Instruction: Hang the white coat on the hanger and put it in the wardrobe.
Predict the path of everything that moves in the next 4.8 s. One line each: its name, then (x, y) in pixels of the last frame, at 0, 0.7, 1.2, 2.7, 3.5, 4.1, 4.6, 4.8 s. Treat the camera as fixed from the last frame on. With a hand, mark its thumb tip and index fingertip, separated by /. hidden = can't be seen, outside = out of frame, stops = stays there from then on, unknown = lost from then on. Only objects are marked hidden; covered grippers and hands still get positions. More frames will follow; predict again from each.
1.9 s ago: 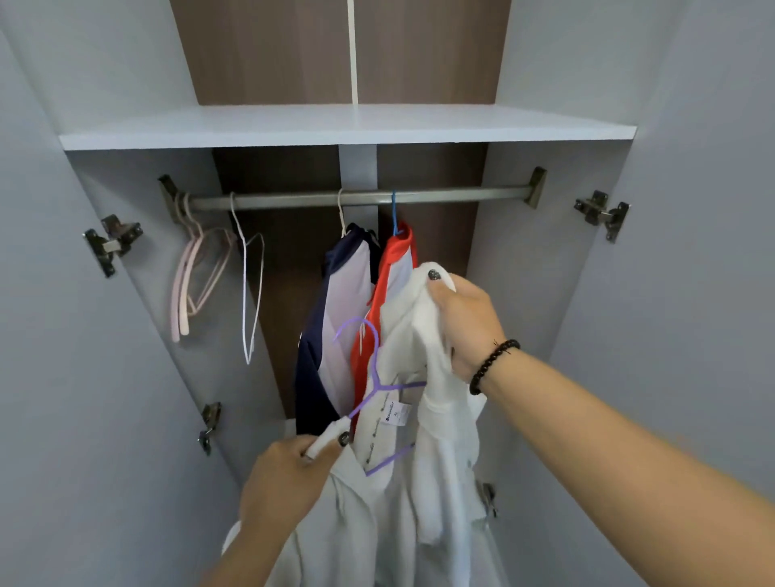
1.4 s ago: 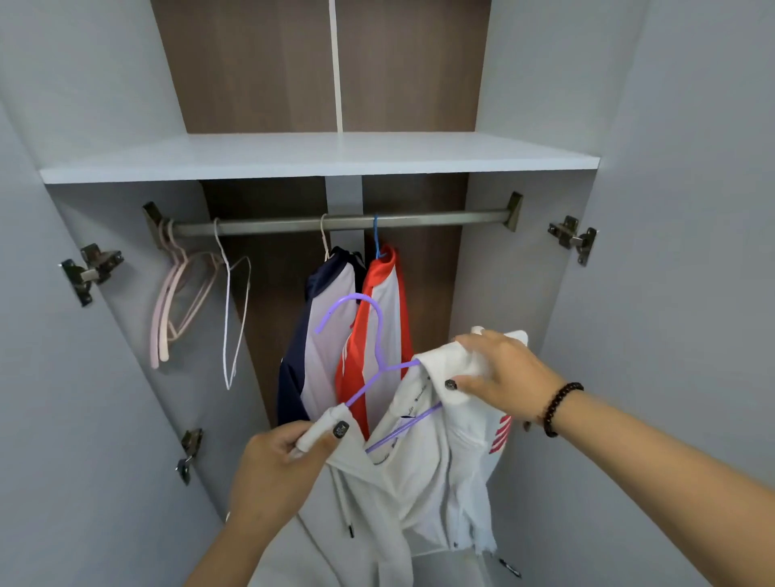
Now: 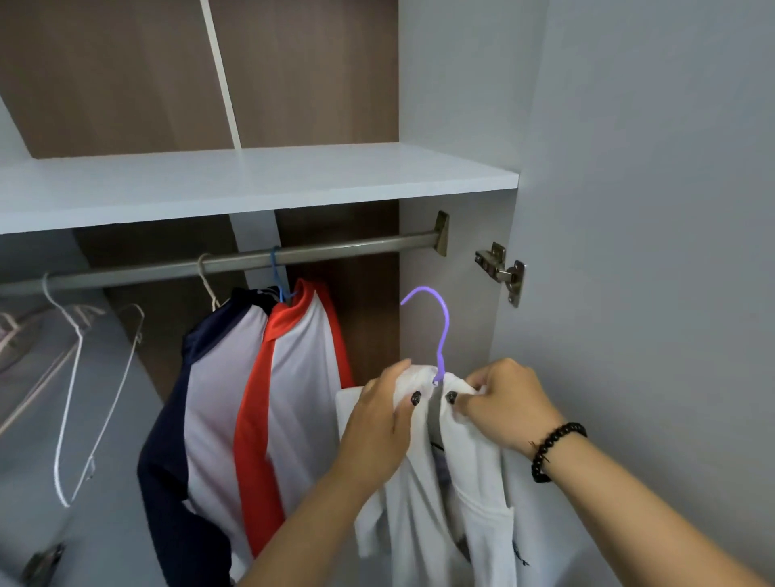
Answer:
white hooded coat with red stripes: (448, 490) (379, 373) (374, 373) (389, 424) (383, 398) (385, 472) (353, 491) (339, 510)
purple hanger: (440, 373) (378, 282) (368, 290) stops
left hand: (411, 393)/(412, 359) (339, 336)/(351, 313) (369, 367)/(363, 344) (325, 381)/(332, 377) (365, 532)/(364, 564) (352, 493)/(354, 499) (303, 504)/(333, 513) (266, 559)/(288, 559)
right hand: (454, 387)/(472, 411) (384, 296)/(396, 302) (376, 300)/(373, 305) (346, 455)/(349, 455) (345, 439)/(340, 442) outside outside outside

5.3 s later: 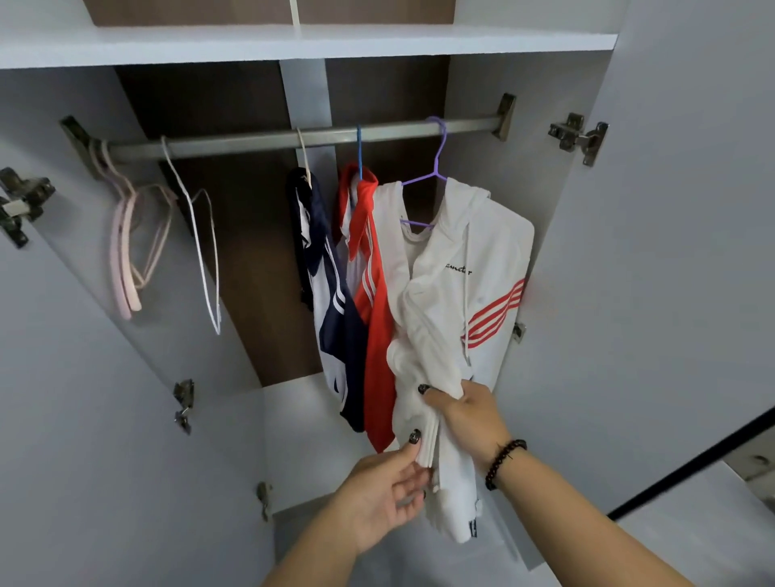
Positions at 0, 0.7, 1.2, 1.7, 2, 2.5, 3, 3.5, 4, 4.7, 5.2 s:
white hooded coat with red stripes: (448, 321) (478, 308) (480, 304) (484, 304) (484, 302) (475, 300) (477, 300) (480, 300) (474, 302) (468, 297) (468, 293)
left hand: (428, 445)/(432, 461) (493, 448)/(482, 446) (462, 389)/(467, 389) (481, 373)/(486, 378) (485, 379)/(493, 379) (481, 406)/(468, 383) (488, 413)/(481, 391) (493, 413)/(487, 393) (492, 425)/(490, 411) (478, 423)/(463, 412) (467, 451)/(438, 424)
right hand: (422, 387)/(422, 398) (467, 380)/(485, 387) (504, 427)/(511, 454) (513, 417)/(492, 429) (510, 451)/(492, 436) (511, 421)/(506, 412) (509, 430)/(491, 415) (515, 428)/(494, 412) (503, 421)/(496, 410) (480, 413)/(481, 434) (475, 410)/(496, 421)

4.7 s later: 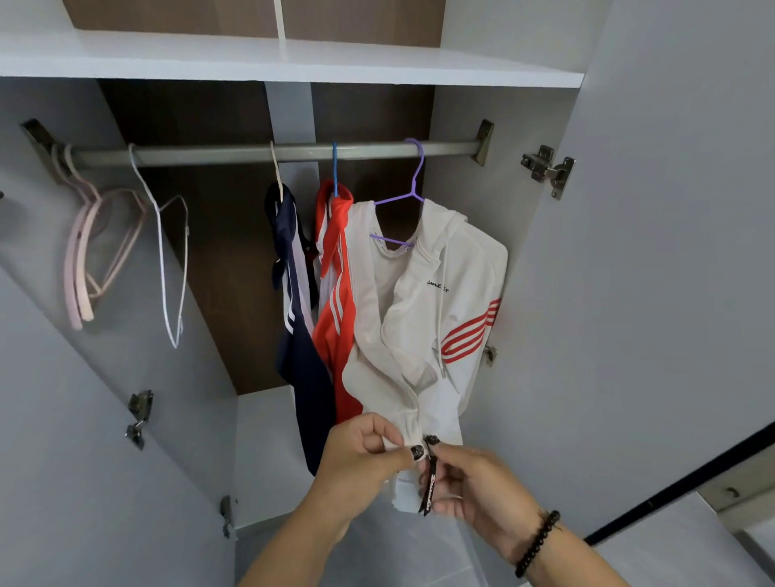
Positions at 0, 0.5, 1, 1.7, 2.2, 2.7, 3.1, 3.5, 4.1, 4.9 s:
white hooded coat with red stripes: (421, 327) (424, 322) (413, 323) (388, 330) (382, 326) (388, 296) (386, 293) (388, 300) (402, 312) (435, 288)
left hand: (420, 461)/(405, 448) (410, 488)/(383, 458) (370, 485)/(350, 469) (349, 480)/(329, 463) (331, 475)/(336, 459) (323, 423)/(328, 415) (301, 393)/(305, 392) (289, 424)/(302, 421) (333, 440)/(327, 427) (392, 376)/(388, 382)
right hand: (426, 448)/(423, 471) (422, 444)/(440, 458) (388, 454)/(401, 452) (324, 441)/(328, 455) (320, 440)/(324, 451) (326, 388)/(330, 394) (335, 356)/(341, 354) (343, 362)/(350, 358) (351, 365)/(354, 364) (407, 333)/(416, 327)

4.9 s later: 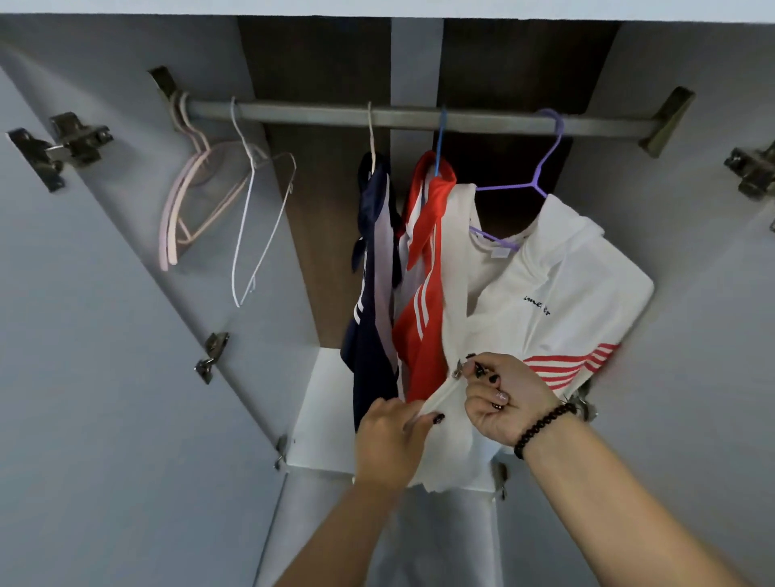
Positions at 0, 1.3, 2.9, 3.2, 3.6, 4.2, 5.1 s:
white hooded coat with red stripes: (521, 321) (543, 316) (521, 322) (525, 340) (530, 373) (519, 379) (480, 347)
purple hanger: (534, 184) (534, 184) (534, 184) (534, 184) (534, 184) (534, 184) (518, 181)
left hand: (435, 410)/(430, 414) (436, 330)/(431, 343) (491, 227)/(471, 234) (506, 238)/(494, 244) (483, 277)/(479, 285) (487, 280)/(473, 290) (396, 210)/(402, 183)
right hand: (463, 369)/(474, 369) (462, 294)/(463, 292) (548, 184)/(543, 180) (527, 209)/(517, 211) (563, 212)/(554, 197) (560, 221)/(571, 227) (494, 254)/(496, 228)

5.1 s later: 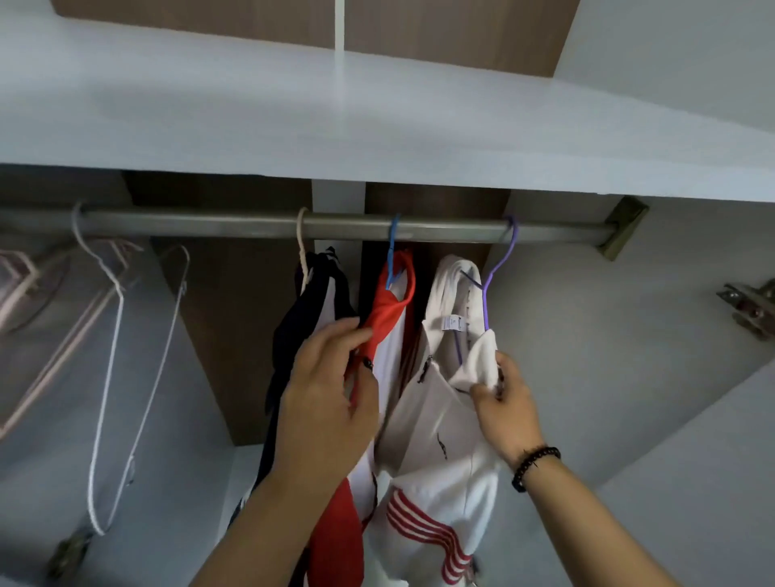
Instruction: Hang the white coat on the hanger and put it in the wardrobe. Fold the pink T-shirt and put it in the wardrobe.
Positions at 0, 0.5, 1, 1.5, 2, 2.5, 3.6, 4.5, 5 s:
white hooded coat with red stripes: (438, 442) (443, 442) (516, 447) (515, 445) (478, 440) stops
purple hanger: (484, 288) (485, 288) (545, 290) (543, 283) (535, 280) stops
navy and white jacket: (309, 321) (321, 375) (439, 380) (489, 445) (499, 499) (367, 358) stops
red and white jacket: (378, 375) (378, 375) (503, 433) (572, 483) outside stops
left hand: (361, 367)/(365, 328) (351, 393)/(344, 349) (475, 388)/(476, 366) (516, 413)/(480, 373) (528, 536)/(501, 480) outside unknown
right hand: (475, 383)/(473, 352) (480, 389)/(469, 374) (556, 392)/(543, 365) (576, 403)/(571, 377) (633, 553)/(619, 509) outside unknown

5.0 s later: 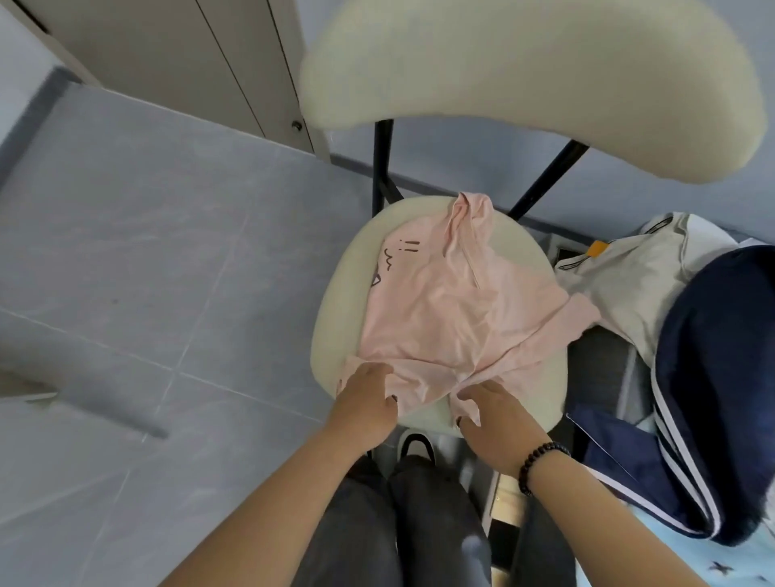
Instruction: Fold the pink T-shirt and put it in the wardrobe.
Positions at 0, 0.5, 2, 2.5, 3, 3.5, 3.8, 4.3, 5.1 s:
pink T-shirt: (460, 309) (478, 316) hidden hidden hidden hidden outside hidden hidden
left hand: (390, 394)/(390, 362) (393, 373)/(390, 375) unknown
right hand: (459, 410)/(455, 386) (481, 425)/(471, 398) unknown

